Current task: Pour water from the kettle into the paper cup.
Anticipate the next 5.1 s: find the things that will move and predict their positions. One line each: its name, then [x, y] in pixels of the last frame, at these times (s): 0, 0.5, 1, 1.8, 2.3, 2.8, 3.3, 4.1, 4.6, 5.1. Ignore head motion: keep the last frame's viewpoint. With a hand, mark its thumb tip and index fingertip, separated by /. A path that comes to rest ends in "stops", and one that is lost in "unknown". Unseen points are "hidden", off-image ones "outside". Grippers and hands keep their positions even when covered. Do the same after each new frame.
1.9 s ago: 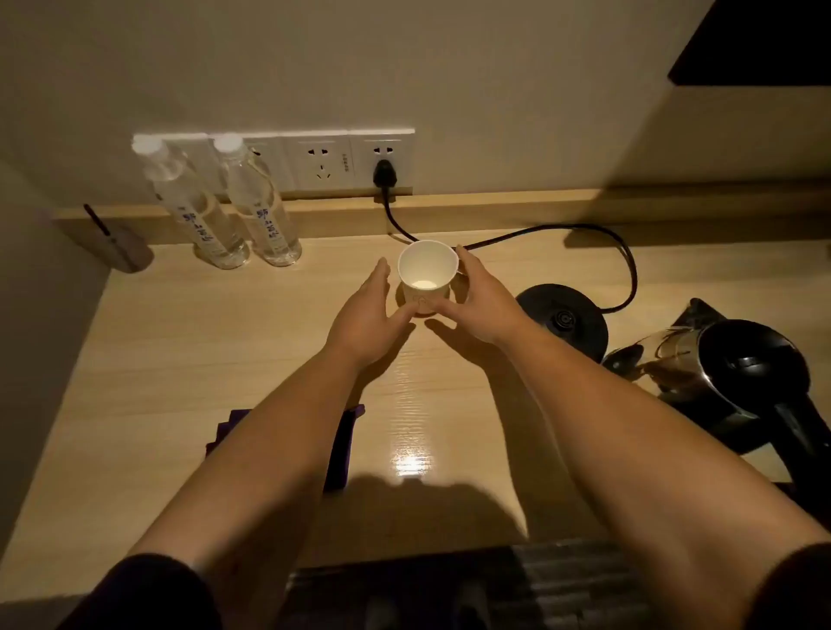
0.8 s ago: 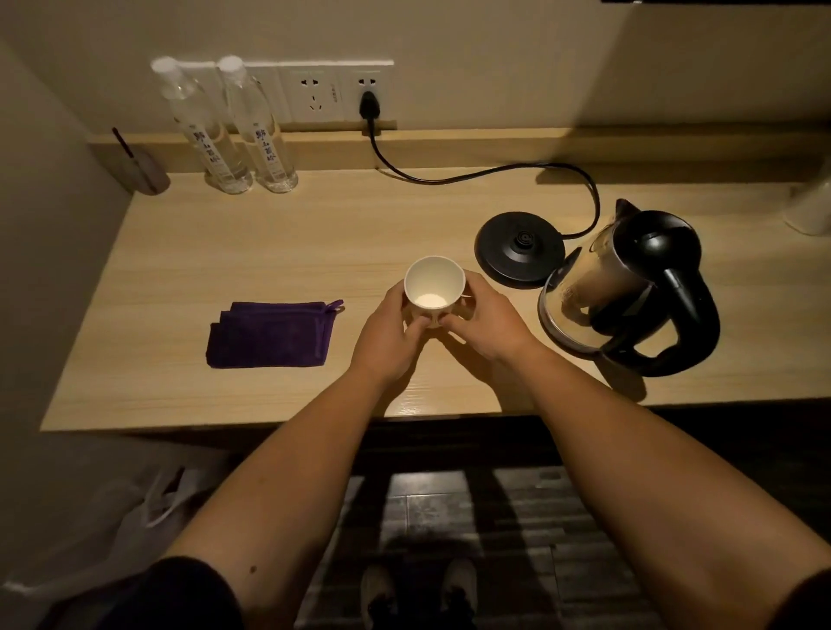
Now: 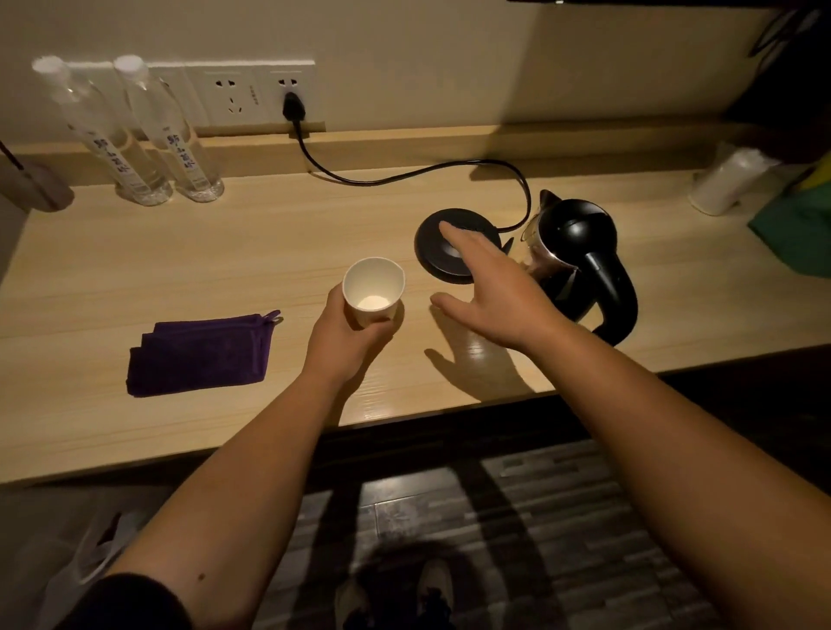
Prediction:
steel kettle with black handle: [575, 260] [551, 275] [545, 271] [479, 278] [486, 264] [485, 261] [479, 256] [482, 255] stops
left hand: [391, 320]/[353, 278] [383, 323]/[347, 282] [381, 322]/[345, 282] [381, 334]/[345, 281] [382, 327]/[346, 284] [378, 327]/[347, 284] stops
right hand: [432, 294]/[443, 217] [581, 301]/[630, 248] [588, 296]/[613, 268] [485, 251]/[484, 207] [441, 223]/[432, 176] [422, 228]/[414, 189] [410, 227]/[399, 189] [405, 225]/[396, 188] [405, 217]/[399, 182] [402, 219]/[394, 180]

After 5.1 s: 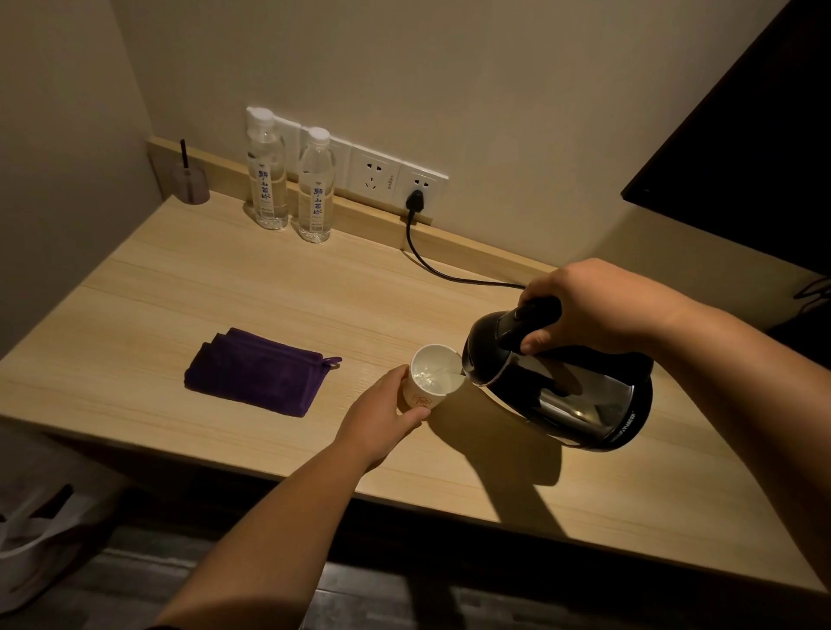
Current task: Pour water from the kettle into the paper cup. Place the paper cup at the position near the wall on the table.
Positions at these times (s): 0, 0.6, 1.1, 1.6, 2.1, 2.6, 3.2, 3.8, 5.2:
white paper cup: [434, 375] [435, 375] [435, 375] [435, 374] [435, 376] [432, 376] [434, 373] [422, 301] [426, 278]
steel kettle with black handle: [557, 381] [561, 380] [563, 378] [547, 390] [612, 421] [633, 425] stops
left hand: [428, 406]/[412, 363] [427, 403]/[411, 363] [426, 401]/[410, 362] [426, 401]/[412, 362] [429, 406]/[414, 365] [426, 406]/[412, 368] [430, 402]/[418, 365] [409, 323]/[409, 289] [431, 382]/[418, 349]
right hand: [513, 335]/[511, 300] [517, 333]/[514, 299] [519, 332]/[516, 300] [553, 352]/[547, 311] [674, 443]/[700, 418] [681, 449]/[711, 439] [455, 415]/[469, 376] [432, 325]/[429, 298] [484, 359]/[484, 338]

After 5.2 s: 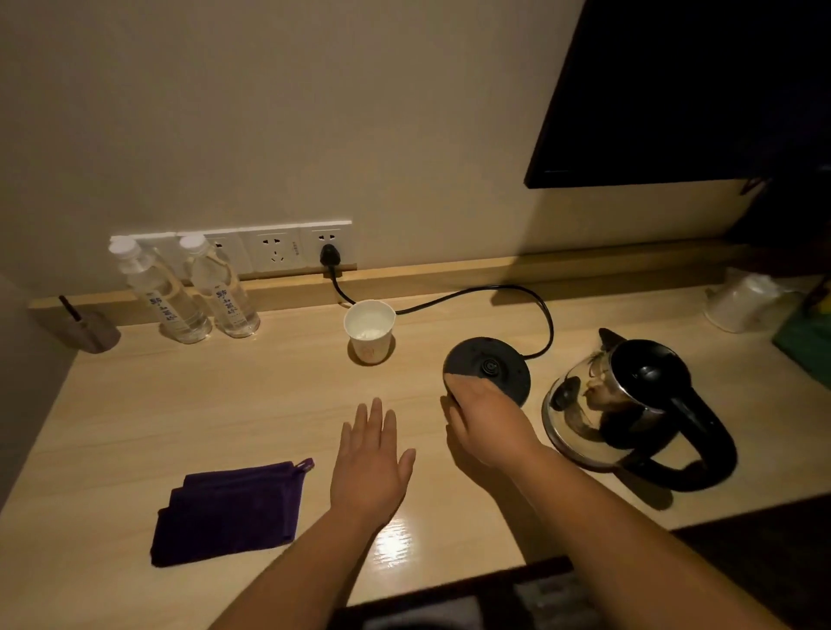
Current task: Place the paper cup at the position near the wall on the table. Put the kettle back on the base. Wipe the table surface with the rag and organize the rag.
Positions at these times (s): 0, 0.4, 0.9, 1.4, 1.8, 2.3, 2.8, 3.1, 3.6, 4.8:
steel kettle with black handle: [630, 410] [630, 410] [613, 403] [558, 354] [496, 334] [497, 340] stops
purple rag: [229, 513] [229, 513] [229, 513] [229, 513] [229, 513] [229, 513] [229, 513] [229, 513] [229, 513] [242, 499]
left hand: [410, 443]/[388, 408] [419, 457]/[395, 419] [416, 457]/[392, 419] [418, 457]/[391, 418] [416, 457]/[391, 416] [416, 457]/[391, 415] [416, 457]/[390, 416] [412, 445]/[384, 408] [342, 505]/[290, 458] outside
right hand: [452, 402]/[445, 377] [600, 431]/[590, 387] [674, 434]/[687, 419] [625, 380]/[639, 364] [548, 347]/[562, 332] [546, 350]/[559, 335] [545, 355]/[559, 334] [520, 374]/[541, 318] [392, 480]/[393, 412] [166, 596]/[171, 514]

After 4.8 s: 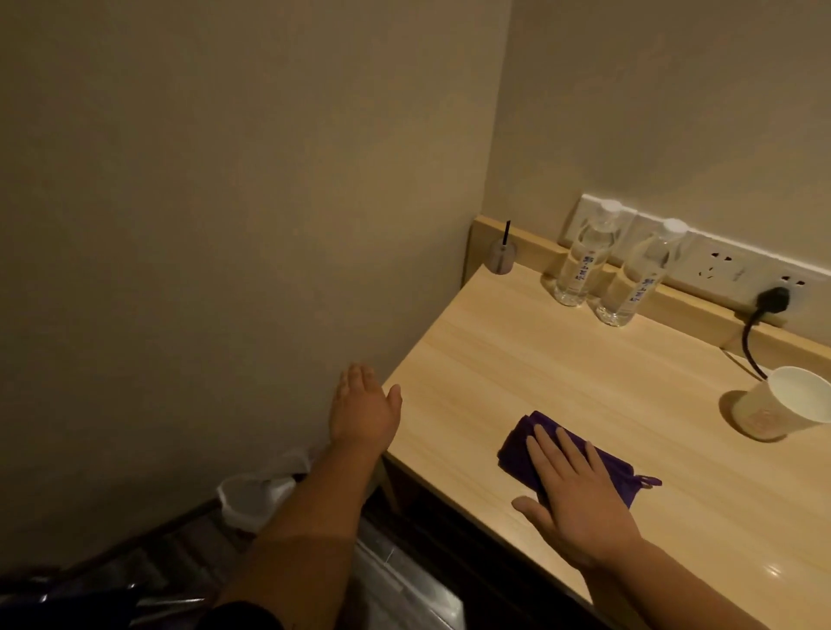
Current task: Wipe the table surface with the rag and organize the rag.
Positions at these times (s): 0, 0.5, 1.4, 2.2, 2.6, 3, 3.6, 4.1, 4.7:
purple rag: [566, 462] [547, 513] [469, 349] [560, 283] [528, 315] [569, 532] [657, 324] [624, 422] outside
left hand: [395, 384]/[361, 364] [398, 374]/[381, 387] [395, 378]/[383, 392] [393, 376]/[378, 388] [395, 376]/[379, 390] [397, 374]/[375, 383] [445, 401]/[416, 380] stops
right hand: [516, 494]/[529, 434] [512, 514]/[507, 466] [443, 368]/[437, 336] [554, 281]/[549, 269] [507, 330]/[502, 302] [557, 581]/[533, 528] [667, 344]/[660, 320] [608, 445]/[597, 405] outside

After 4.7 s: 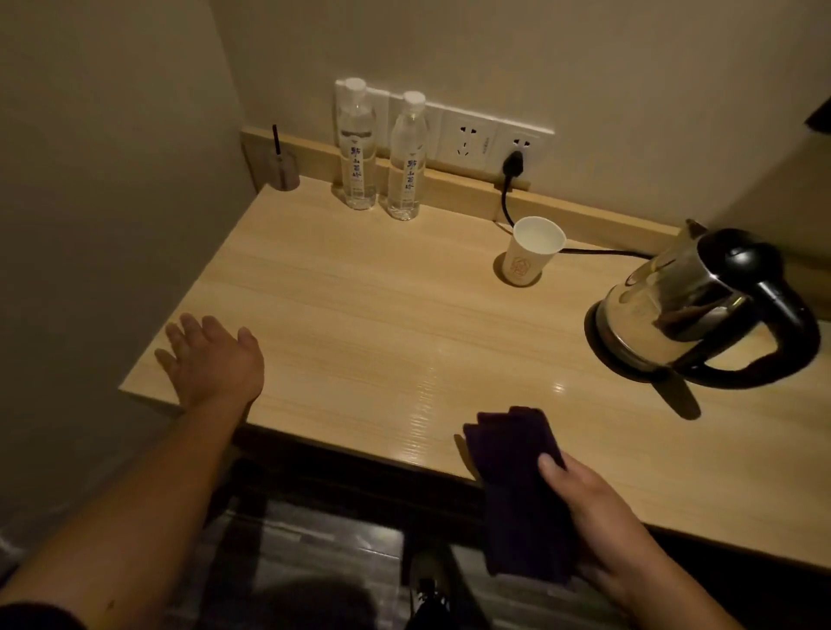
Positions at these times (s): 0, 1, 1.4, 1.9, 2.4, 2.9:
purple rag: [522, 494] [567, 478] [554, 546] [426, 485] [399, 360] [364, 361]
left hand: [240, 332]/[199, 321] [240, 336]/[198, 324] [326, 402]/[302, 360] [415, 490]/[439, 413] [348, 332]/[362, 328] [300, 412]/[310, 367]
right hand: [528, 455]/[505, 440] [553, 536]/[529, 470] [565, 568]/[533, 526] [436, 497]/[450, 431] [449, 359]/[442, 353] [369, 431]/[391, 400]

